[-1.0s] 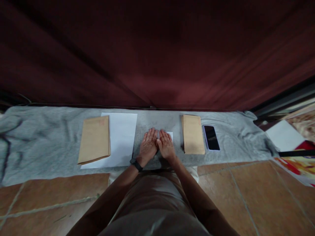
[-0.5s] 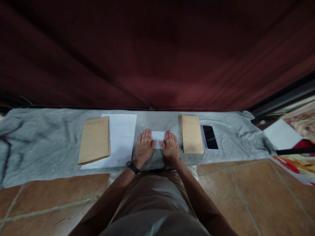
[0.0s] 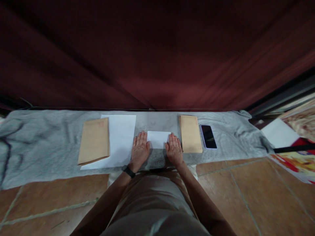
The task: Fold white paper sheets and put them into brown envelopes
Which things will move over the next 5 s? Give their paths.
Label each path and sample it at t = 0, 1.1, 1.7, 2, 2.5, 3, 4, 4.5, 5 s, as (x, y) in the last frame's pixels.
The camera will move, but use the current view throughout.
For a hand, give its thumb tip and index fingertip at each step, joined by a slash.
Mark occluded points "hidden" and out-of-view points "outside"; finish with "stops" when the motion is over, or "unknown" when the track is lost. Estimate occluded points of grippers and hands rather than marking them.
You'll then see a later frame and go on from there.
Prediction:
left hand: (148, 143)/(146, 134) (149, 143)/(147, 135) (152, 142)/(152, 134) (158, 144)/(157, 136) (157, 144)/(154, 135) (153, 144)/(149, 135) (150, 141)/(145, 134) (147, 140)/(146, 133) (147, 143)/(146, 148)
right hand: (166, 145)/(170, 135) (168, 145)/(170, 136) (158, 144)/(156, 134) (159, 144)/(157, 136) (161, 143)/(163, 134) (165, 144)/(168, 135) (167, 147)/(169, 138) (172, 143)/(167, 140) (169, 142)/(169, 137)

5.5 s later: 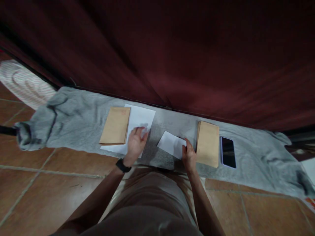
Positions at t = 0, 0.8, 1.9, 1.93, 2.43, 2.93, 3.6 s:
folded white paper: (172, 145) (172, 144) (179, 144) stops
brown envelope: (116, 125) (116, 121) (149, 133) (149, 133) (153, 135) (157, 138) (154, 145)
left hand: (146, 133)/(144, 129) (115, 130)/(105, 126) (155, 143)/(151, 143) (155, 143)/(151, 143) (157, 144)/(154, 142) (163, 157)/(161, 155) (162, 161)/(169, 139)

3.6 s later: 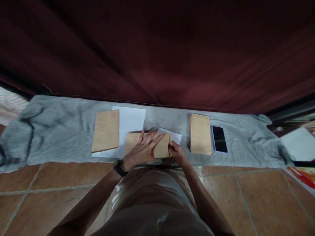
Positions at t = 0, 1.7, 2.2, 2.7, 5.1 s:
brown envelope: (148, 144) (156, 149) (157, 149) (162, 155) (164, 157)
left hand: (158, 158)/(162, 136) (162, 160)/(176, 150) (159, 162)/(171, 149) (152, 162)/(162, 146) (155, 159)/(170, 153)

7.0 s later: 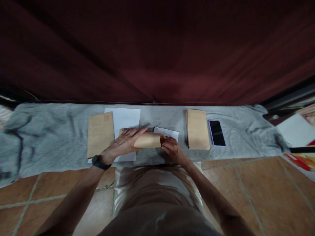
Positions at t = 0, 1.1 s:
brown envelope: (141, 139) (135, 135)
left hand: (139, 148)/(146, 129) (133, 145)/(136, 125)
right hand: (162, 147)/(160, 148) (175, 139)/(178, 130)

